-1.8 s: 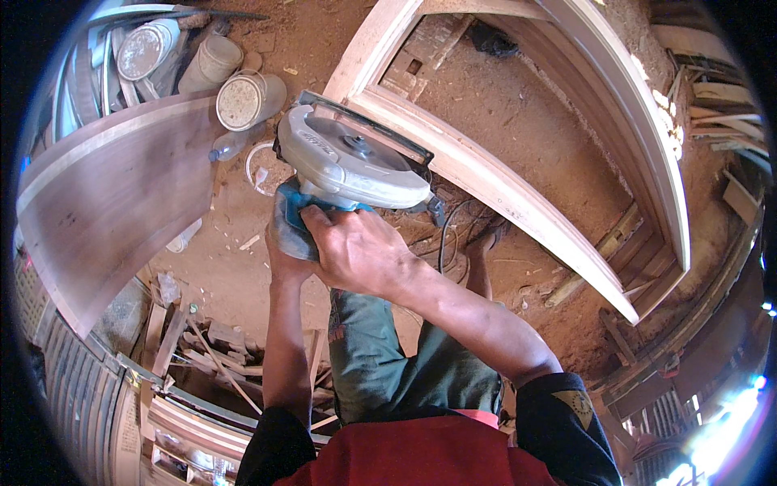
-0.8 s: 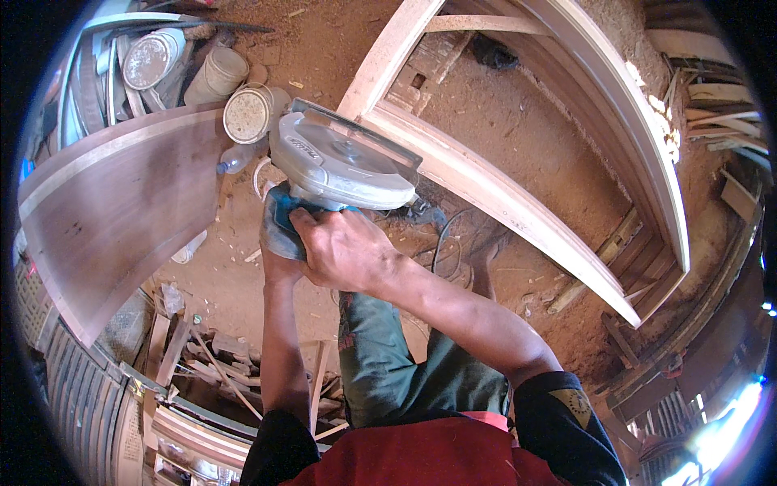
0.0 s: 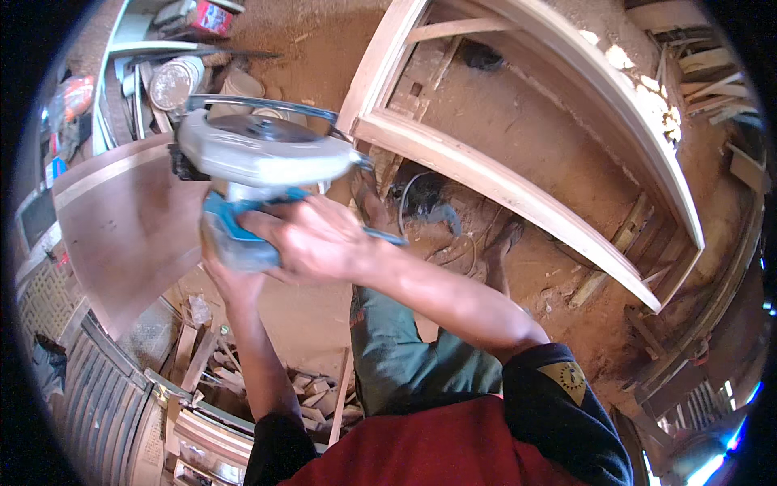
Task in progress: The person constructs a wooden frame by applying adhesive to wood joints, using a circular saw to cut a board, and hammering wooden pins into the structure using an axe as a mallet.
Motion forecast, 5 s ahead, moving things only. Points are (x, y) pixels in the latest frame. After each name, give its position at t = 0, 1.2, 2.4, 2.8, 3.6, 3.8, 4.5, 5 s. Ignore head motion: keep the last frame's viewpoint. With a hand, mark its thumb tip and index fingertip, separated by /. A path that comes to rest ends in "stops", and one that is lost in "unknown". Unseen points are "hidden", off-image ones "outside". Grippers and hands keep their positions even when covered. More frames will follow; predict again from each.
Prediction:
blue and silver circular saw: (257, 174) (698, 365) outside outside outside outside outside outside
left hand: (272, 231)/(226, 198) (458, 332)/(435, 312) (541, 24)/outside outside (485, 1)/outside (481, 1)/outside outside outside
right hand: (273, 258)/(253, 221) (688, 375)/(699, 364) (560, 3)/outside outside outside outside outside outside

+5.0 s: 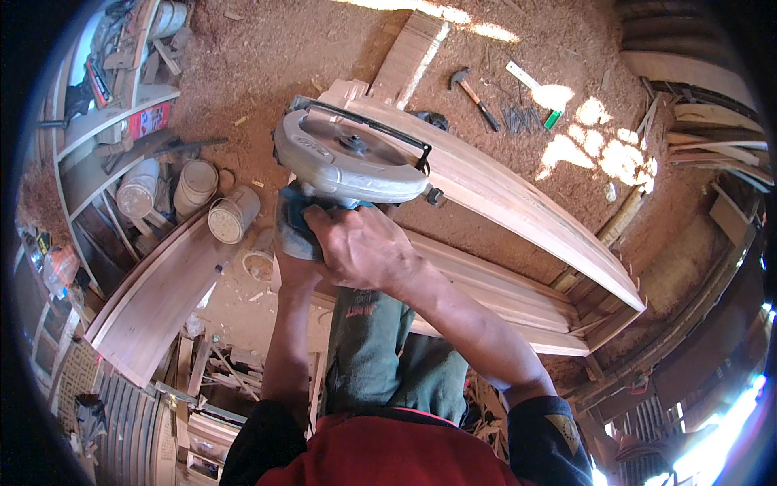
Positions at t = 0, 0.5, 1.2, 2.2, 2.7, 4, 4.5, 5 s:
blue and silver circular saw: (339, 175) (329, 171) (316, 165) (303, 234) (615, 436) (568, 472) (564, 460) (573, 448)
left hand: (339, 233)/(310, 196) (336, 230)/(302, 192) (313, 226)/(280, 192) (292, 303)/(244, 264) (321, 325)/(312, 317) (492, 255)/(471, 245) (559, 324)/(554, 311) (633, 339)/(625, 338)
right hand: (328, 249)/(322, 216) (315, 246)/(310, 207) (300, 237)/(296, 209) (326, 336)/(297, 300) (587, 456)/(607, 449) (553, 480)/(558, 481) (553, 468)/(554, 468) (566, 456)/(565, 455)

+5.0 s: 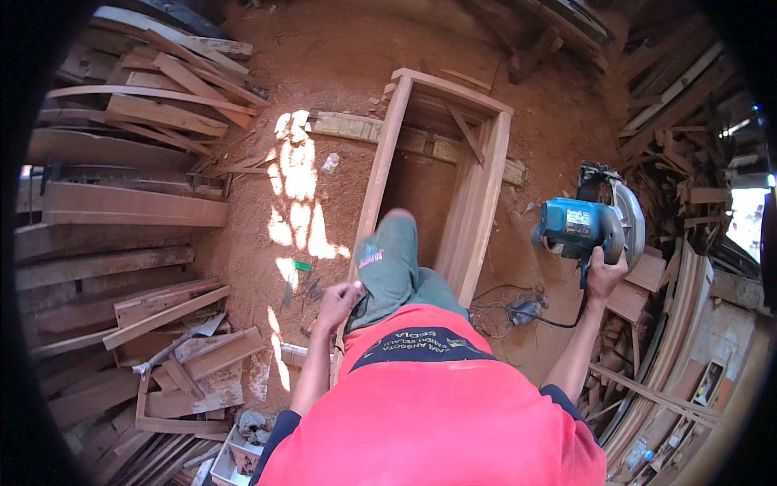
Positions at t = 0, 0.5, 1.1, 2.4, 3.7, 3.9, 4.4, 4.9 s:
blue and silver circular saw: (595, 222) (597, 159) (397, 65) (386, 76) (386, 72) stops
left hand: (356, 284)/(357, 298) (269, 136)/(275, 138) (361, 92)/(367, 57) (364, 72)/(373, 64) (364, 65)/(370, 60) (365, 65)/(373, 59) stops
right hand: (601, 245)/(605, 238) (598, 186)/(605, 177) (384, 75)/(398, 70) (362, 63)/(376, 64) (364, 57)/(375, 59) stops

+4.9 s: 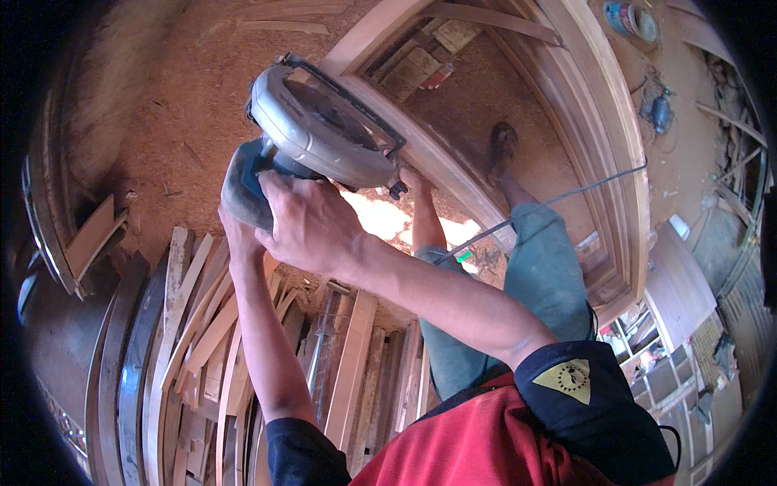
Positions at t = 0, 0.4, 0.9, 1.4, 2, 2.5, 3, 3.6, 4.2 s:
blue and silver circular saw: (303, 140) (290, 135) (256, 108) (125, 90) hidden hidden outside outside outside
left hand: (272, 182)/(253, 153) (261, 177)/(242, 151) (229, 164)/(209, 140) (115, 171)/(84, 133) outside outside outside outside outside
right hand: (263, 224)/(271, 196) (250, 215)/(261, 189) (207, 186)/(220, 161) (143, 273)/(110, 197) unknown

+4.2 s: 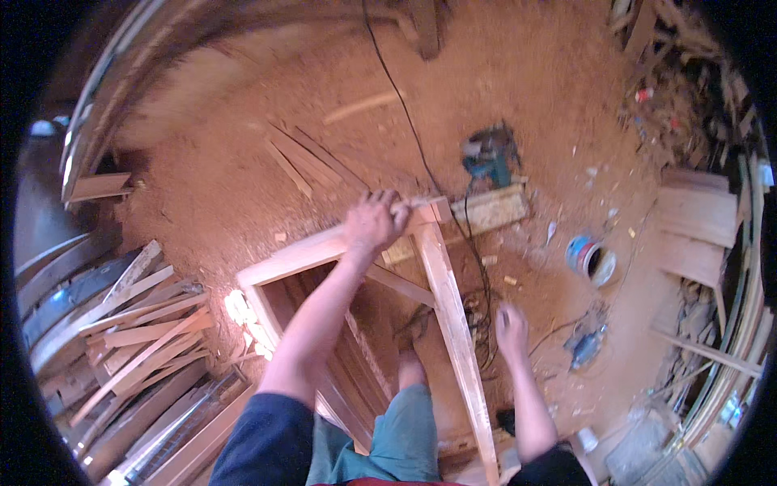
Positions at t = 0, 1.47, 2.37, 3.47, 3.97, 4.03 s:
left hand: (411, 206)/(396, 193) (193, 404)/(192, 391) (136, 352)/(138, 343) (97, 111)/(95, 96) (93, 121)/(93, 105) (90, 127)/(90, 110)
right hand: (504, 314)/(506, 305) (351, 463)/(356, 457) (259, 399)/(266, 390) (166, 262)/(174, 260) (117, 165)/(126, 156) (112, 125)/(120, 112)

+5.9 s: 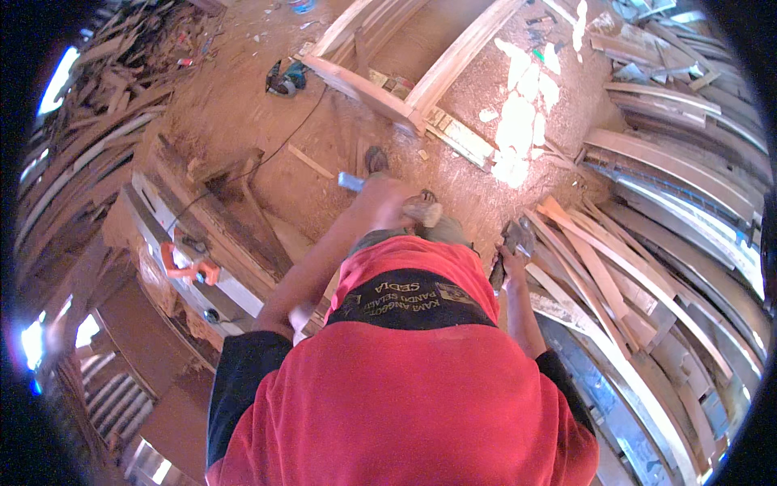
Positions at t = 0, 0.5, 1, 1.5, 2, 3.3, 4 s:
short-handled axe: (511, 249) (484, 282) (454, 235) (481, 223) (547, 213) (473, 172) (467, 213)
wooden-handled chisel: (391, 198) (454, 140) (449, 129) (447, 133) (446, 132) (446, 129) (445, 137)
left hand: (408, 217)/(410, 199) (462, 170)/(466, 159) (455, 152)/(461, 143) (449, 154)/(456, 145) (449, 153)/(455, 143) (451, 147)/(454, 137) (447, 157)/(455, 149)
right hand: (497, 245)/(498, 248) (472, 274)/(472, 281) (435, 235)/(440, 245) (467, 224)/(469, 231) (532, 196)/(540, 210) (460, 174)/(467, 178) (453, 212)/(456, 217)

